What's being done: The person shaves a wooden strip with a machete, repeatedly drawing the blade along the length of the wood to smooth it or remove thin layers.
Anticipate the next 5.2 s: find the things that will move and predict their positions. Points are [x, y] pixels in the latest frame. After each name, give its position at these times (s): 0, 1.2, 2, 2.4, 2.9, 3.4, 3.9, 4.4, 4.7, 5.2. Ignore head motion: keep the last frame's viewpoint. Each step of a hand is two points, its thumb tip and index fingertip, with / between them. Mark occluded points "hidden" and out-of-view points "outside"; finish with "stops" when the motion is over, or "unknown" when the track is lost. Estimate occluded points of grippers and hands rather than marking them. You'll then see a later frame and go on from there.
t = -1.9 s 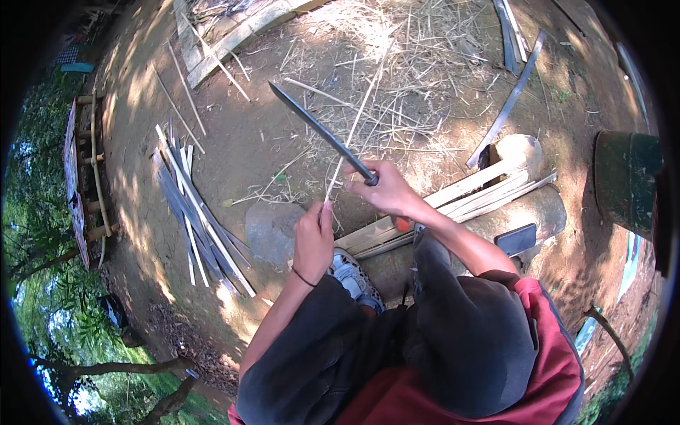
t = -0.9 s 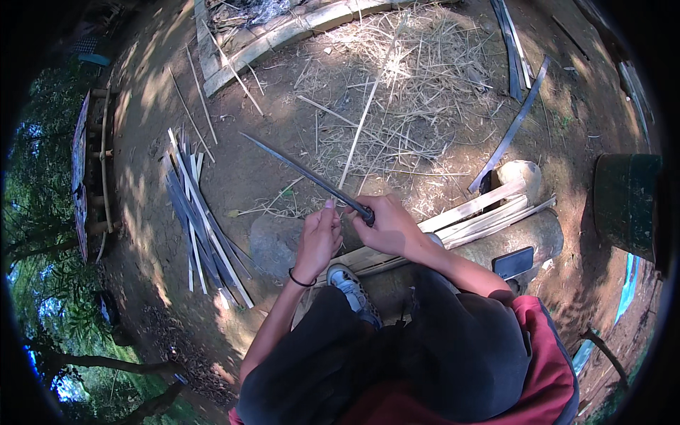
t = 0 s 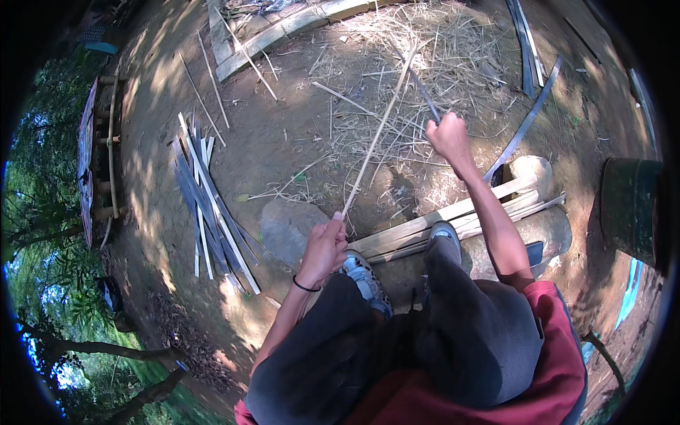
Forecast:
machete with red handle: [424, 92] [350, 187] [456, 103] [349, 192] [452, 102] [463, 99] [470, 101] [465, 91] [471, 77] [481, 61]
long thin wooden strip: [368, 157] [366, 142] [361, 146] [365, 149] [389, 172] [398, 161] [411, 171] [404, 154] [403, 151] [403, 161]
left hand: [338, 212]/[338, 237] [347, 188]/[353, 203] [337, 201]/[338, 227] [346, 191]/[347, 217] [355, 225]/[353, 248] [361, 224]/[357, 250] [367, 234]/[367, 261] [383, 199]/[398, 216] [372, 199]/[388, 216] [370, 209]/[394, 220]
right hand: [433, 123]/[439, 133] [393, 209]/[396, 202] [460, 148]/[460, 160] [393, 216]/[397, 211] [462, 135]/[466, 143] [441, 113]/[432, 124] [442, 118]/[441, 123] [426, 111]/[427, 119] [432, 91]/[438, 103] [448, 62]/[442, 65]

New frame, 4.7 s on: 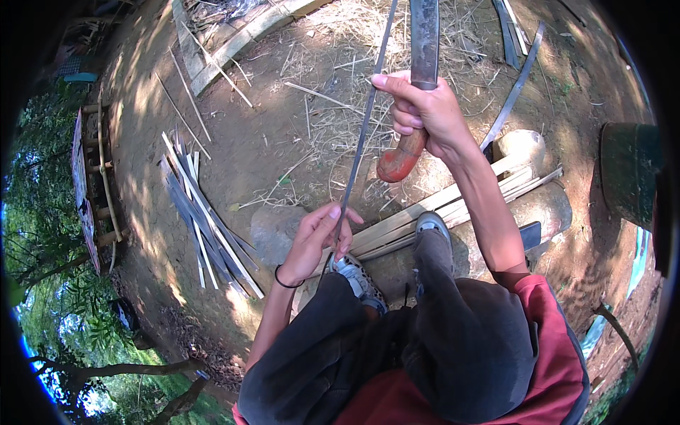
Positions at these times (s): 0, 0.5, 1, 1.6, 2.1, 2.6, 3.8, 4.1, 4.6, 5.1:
machete with red handle: [424, 58] [439, 38] [432, 36] [434, 41] [424, 38] [410, 61] [326, 180] [319, 185] [413, 83] [389, 78]
long thin wooden strip: [358, 154] [361, 164] [359, 164] [365, 160] [360, 158] [356, 163] [328, 147] [324, 151] [355, 158] [357, 153]
left hand: [335, 208]/[357, 221] [334, 218]/[362, 225] [337, 234]/[367, 223] [343, 217]/[364, 217] [342, 209]/[363, 219] [331, 221]/[367, 210] [318, 196]/[321, 216] [314, 197]/[313, 219] [332, 214]/[330, 233] [332, 207]/[341, 224]
right hand: [379, 84]/[390, 95] [400, 46]/[396, 50] [393, 47]/[390, 50] [400, 54]/[396, 57] [398, 48]/[388, 52] [377, 81]/[394, 89] [371, 201]/[371, 191] [368, 195]/[370, 184] [408, 112]/[401, 115] [365, 114]/[357, 121]

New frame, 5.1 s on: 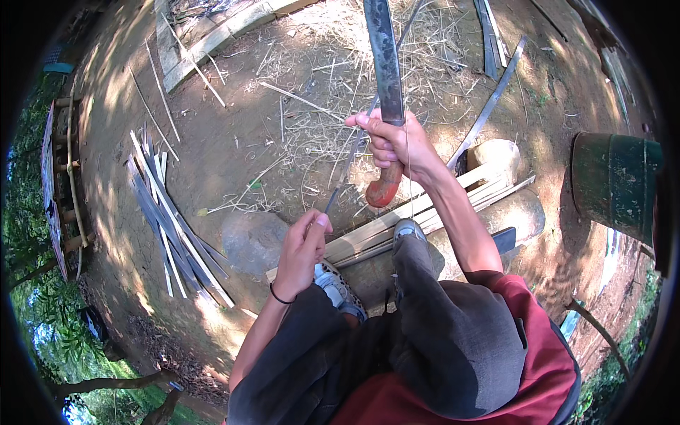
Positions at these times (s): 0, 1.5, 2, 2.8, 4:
machete with red handle: [389, 85] [409, 69] [282, 168] [277, 191] [281, 204]
long thin wooden strip: [350, 159] [291, 109] [277, 112] [298, 138] [306, 155]
left hand: [321, 215]/[328, 232] [277, 184]/[288, 202] [265, 181]/[279, 202] [280, 200]/[293, 218] [288, 209]/[299, 223]
right hand: [362, 120]/[352, 126] [411, 107]/[400, 116] [336, 189]/[341, 182] [335, 208]/[339, 200] [333, 220]/[338, 210]

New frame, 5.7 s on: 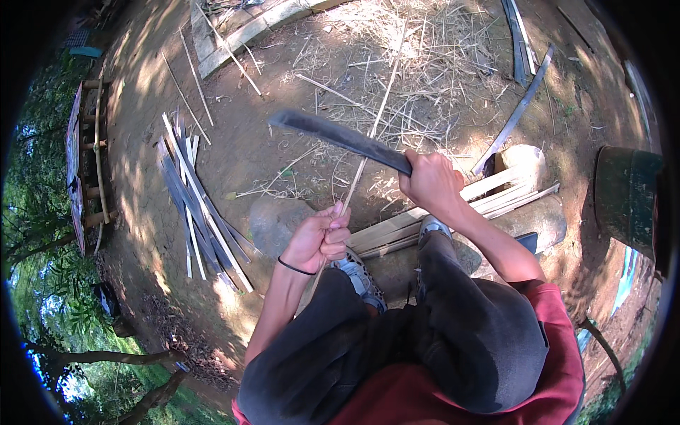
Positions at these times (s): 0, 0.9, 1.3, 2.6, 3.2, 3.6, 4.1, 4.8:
machete with red handle: [361, 145] [473, 56] [458, 48] [418, 110] [341, 149] [336, 178] [468, 97] [391, 136]
long thin wooden strip: [364, 158] [411, 139] [398, 133] [311, 112] [337, 126] [346, 131] [340, 164] [354, 169]
left hand: [342, 212]/[332, 225] [372, 193]/[382, 214] [369, 190]/[378, 216] [310, 176]/[324, 185] [317, 195]/[316, 178] [323, 200]/[322, 184] [313, 231]/[313, 208] [323, 226]/[326, 199]
right hand: [410, 172]/[417, 169] [442, 86]/[428, 85] [413, 71]/[418, 85] [418, 153]/[406, 155] [387, 172]/[388, 165] [387, 203]/[388, 195] [478, 124]/[485, 129] [420, 168]/[424, 167]

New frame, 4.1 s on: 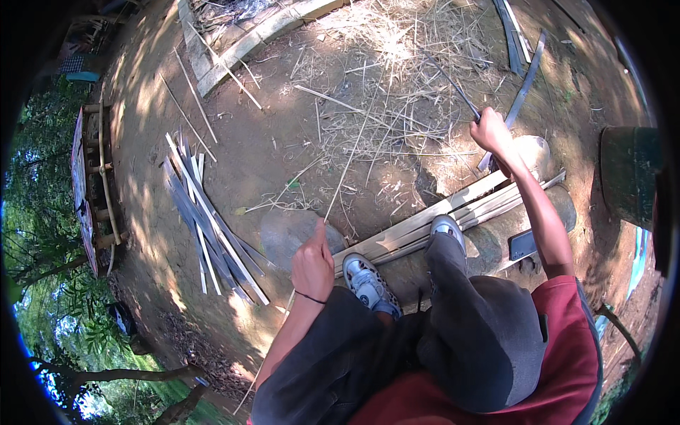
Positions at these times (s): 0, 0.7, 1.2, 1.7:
machete with red handle: [462, 95] [391, 142] [453, 90] [446, 83]
long thin wooden strip: [343, 175] [357, 179] [390, 176] [377, 157]
left hand: [323, 243]/[321, 221] [331, 238]/[333, 211] [348, 238]/[353, 218] [357, 218]/[366, 227]
right hand: [475, 121]/[482, 124] [422, 171]/[426, 169] [431, 110]/[425, 115] [431, 107]/[416, 105]

